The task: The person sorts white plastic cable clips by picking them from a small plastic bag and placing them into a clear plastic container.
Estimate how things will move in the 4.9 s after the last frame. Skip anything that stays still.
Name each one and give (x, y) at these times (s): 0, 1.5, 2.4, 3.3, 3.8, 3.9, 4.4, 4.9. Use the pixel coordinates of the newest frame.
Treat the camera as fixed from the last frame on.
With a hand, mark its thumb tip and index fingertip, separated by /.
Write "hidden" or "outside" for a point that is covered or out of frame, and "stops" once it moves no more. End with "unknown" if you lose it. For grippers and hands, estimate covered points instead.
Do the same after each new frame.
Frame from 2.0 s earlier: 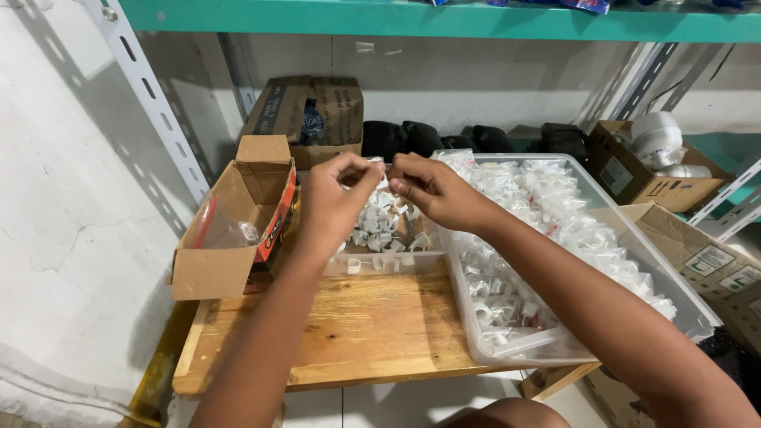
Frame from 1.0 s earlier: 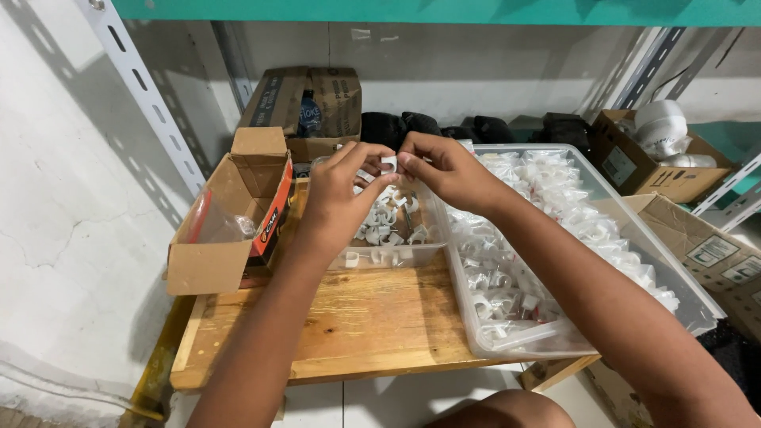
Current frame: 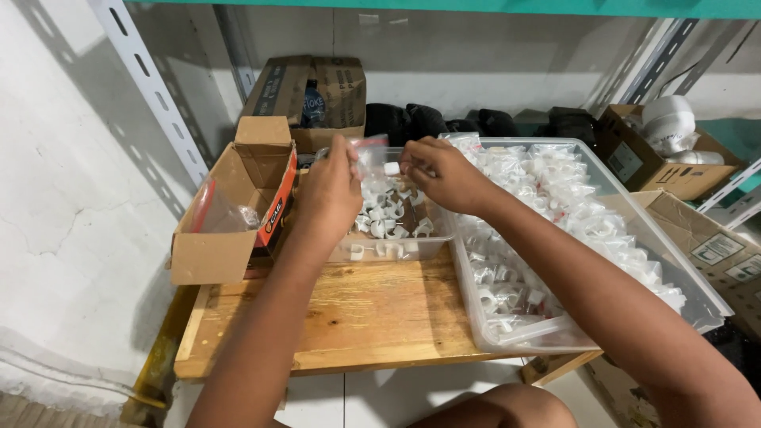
small clear zip bag with red seal: (370, 164) hidden hidden hidden (381, 146) stops
white plastic cable clip: (391, 169) hidden (400, 150) (395, 152) (406, 160) (407, 162) (401, 159) (391, 155)
left hand: (351, 181)/(353, 164) (401, 175)/(404, 156) (412, 177)/(409, 143) (397, 150)/(396, 138) (415, 167)/(406, 148) (415, 169)/(407, 151) (410, 162)/(399, 151) (405, 157)/(397, 149)
right hand: (408, 171)/(406, 169) (409, 159)/(411, 177) (410, 146)/(415, 165) (435, 147)/(435, 155) (448, 144)/(445, 157) (447, 145)/(446, 157) (425, 155)/(420, 161) (409, 157)/(422, 175)

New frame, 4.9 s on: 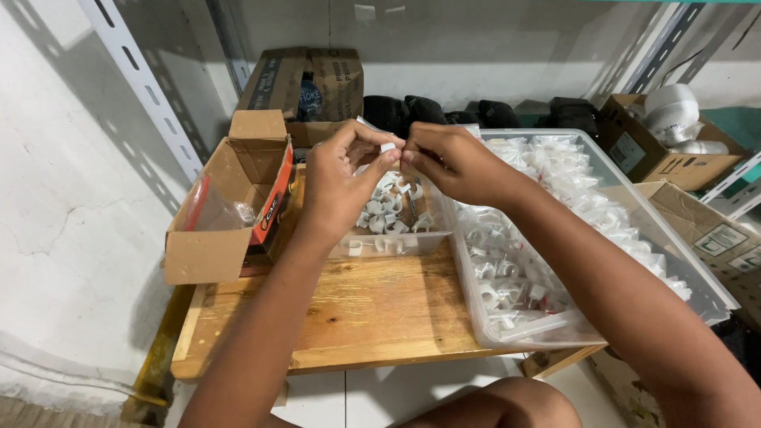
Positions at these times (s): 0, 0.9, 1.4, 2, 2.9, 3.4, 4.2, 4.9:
small clear zip bag with red seal: (372, 133) (372, 133) (372, 133) (372, 133) (378, 151) (391, 143) (397, 170) (385, 176)
white plastic cable clip: (388, 149) (391, 141) (387, 138) (389, 136) (407, 123) (412, 124) (398, 138) (402, 141)
left hand: (402, 151)/(393, 143) (383, 148)/(386, 130) (391, 149)/(387, 122) (397, 151)/(387, 126) (370, 159)/(351, 129) (376, 166)/(375, 161) (386, 147)/(387, 135) (395, 162)/(387, 139)
right hand: (405, 151)/(419, 169) (410, 135)/(412, 144) (407, 139)/(404, 144) (404, 132)/(407, 136) (423, 115)/(429, 127) (430, 113)/(435, 117) (414, 128)/(417, 130) (418, 130)/(422, 134)

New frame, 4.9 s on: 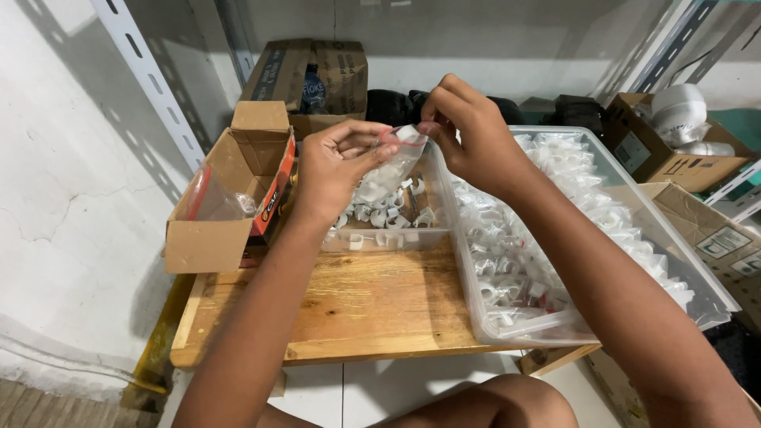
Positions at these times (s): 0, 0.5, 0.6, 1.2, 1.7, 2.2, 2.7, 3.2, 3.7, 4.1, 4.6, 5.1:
small clear zip bag with red seal: (390, 166) (386, 162) (383, 163) (362, 158) (346, 156) (349, 136) stops
left hand: (400, 155)/(392, 131) (388, 142)/(383, 127) (384, 135)/(383, 126) (343, 133)/(347, 130) (339, 159)/(337, 133) (334, 188)/(342, 185) (366, 159)/(372, 151) (385, 146)/(380, 148) (389, 151)/(383, 156) (389, 147)/(387, 153) (378, 189)/(380, 194) (346, 215)/(342, 210)
right hand: (423, 123)/(428, 126) (408, 129)/(389, 119) (396, 150)/(389, 123) (411, 175)/(405, 170) (399, 202)/(387, 193) (401, 199)/(388, 192) (407, 168)/(388, 144) (402, 157)/(393, 155) (401, 158)/(400, 149) (400, 150)/(392, 139) (404, 168)/(416, 167) (407, 157)/(420, 162)

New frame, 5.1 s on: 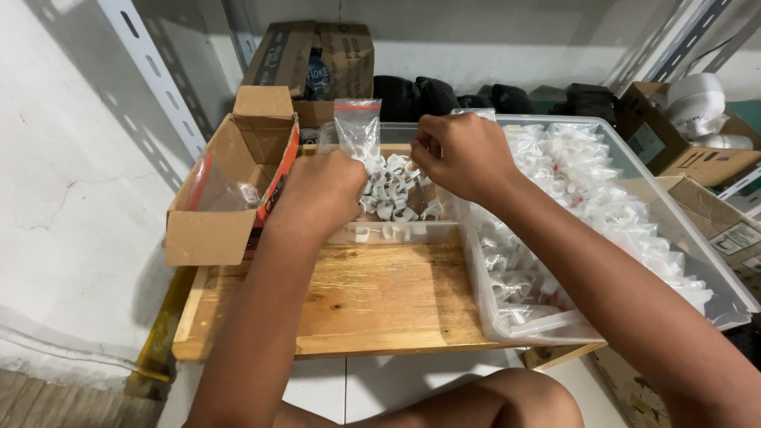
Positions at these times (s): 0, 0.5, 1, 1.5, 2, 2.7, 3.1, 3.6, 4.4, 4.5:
white plastic cable clip: hidden (380, 145) (388, 142) (398, 140) (407, 137) (404, 129) (406, 128) (401, 137) stops
left hand: (349, 206)/(345, 201) (378, 150)/(374, 145) (399, 154)/(414, 133) (402, 136)/(410, 133) (415, 142)/(416, 129) (405, 134)/(402, 123) (422, 138)/(400, 119) (404, 125)/(395, 154) (404, 127)/(407, 156) (399, 126)/(404, 154)
right hand: (413, 146)/(427, 151) (408, 153)/(406, 171) (420, 141)/(418, 163) (425, 137)/(426, 149) (419, 135)/(424, 152) (422, 130)/(427, 146) (424, 128)/(431, 140) (418, 142)/(424, 153) (428, 129)/(433, 139) (427, 129)/(431, 139)

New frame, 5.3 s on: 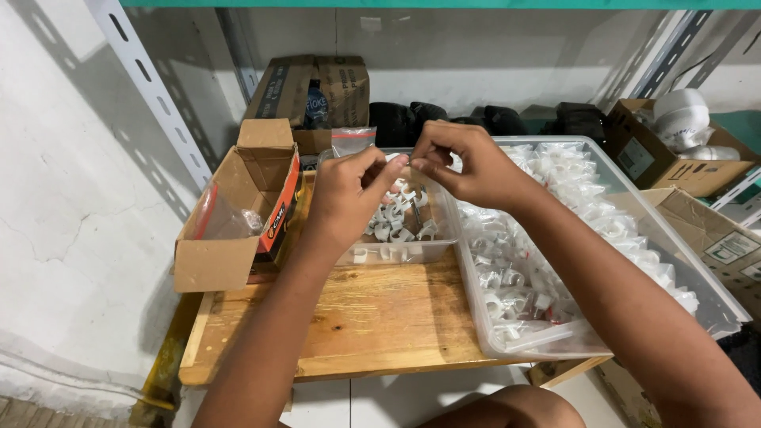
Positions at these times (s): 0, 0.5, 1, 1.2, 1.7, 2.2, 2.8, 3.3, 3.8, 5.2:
left hand: (403, 166)/(391, 184) (407, 173)/(407, 148) (409, 174)/(404, 156) (409, 173)/(404, 160) (402, 166)/(407, 139) (403, 157)/(402, 153) (402, 161)/(402, 153) (396, 163)/(400, 148) (395, 164)/(392, 146) (395, 163)/(390, 151)
right hand: (413, 164)/(417, 167) (415, 145)/(421, 162) (415, 151)/(421, 161) (416, 152)/(420, 161) (421, 136)/(425, 165) (413, 148)/(418, 149) (412, 148)/(417, 159) (409, 157)/(412, 153) (409, 158)/(403, 146) (409, 155)/(418, 177)

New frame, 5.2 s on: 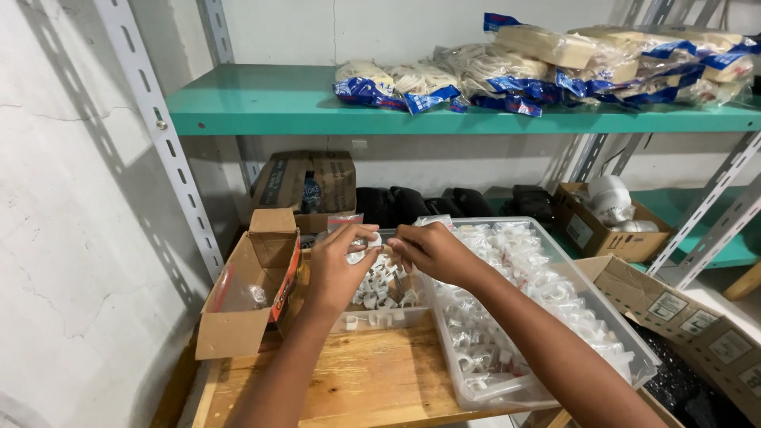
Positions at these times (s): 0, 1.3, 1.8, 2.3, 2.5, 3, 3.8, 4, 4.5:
white plastic cable clip: (373, 240) (356, 236) (356, 223) (356, 230) (368, 236) (369, 238) (371, 237) (376, 238) (378, 241)
thin steel nail: (386, 243) (385, 236) stops
left hand: (380, 249)/(376, 240) (361, 238)/(362, 224) (347, 221)/(356, 218) (357, 235)/(358, 220) (364, 240)/(365, 223) (369, 238)/(371, 227) (370, 237)/(369, 231) (374, 238)/(375, 233) (375, 240)/(379, 234)
right hand: (391, 243)/(398, 259) (395, 236)/(396, 237) (391, 232)/(391, 234) (395, 228)/(394, 220) (396, 221)/(397, 219) (392, 225)/(394, 224) (393, 223)/(393, 220) (393, 223)/(393, 223) (394, 226)/(392, 229)

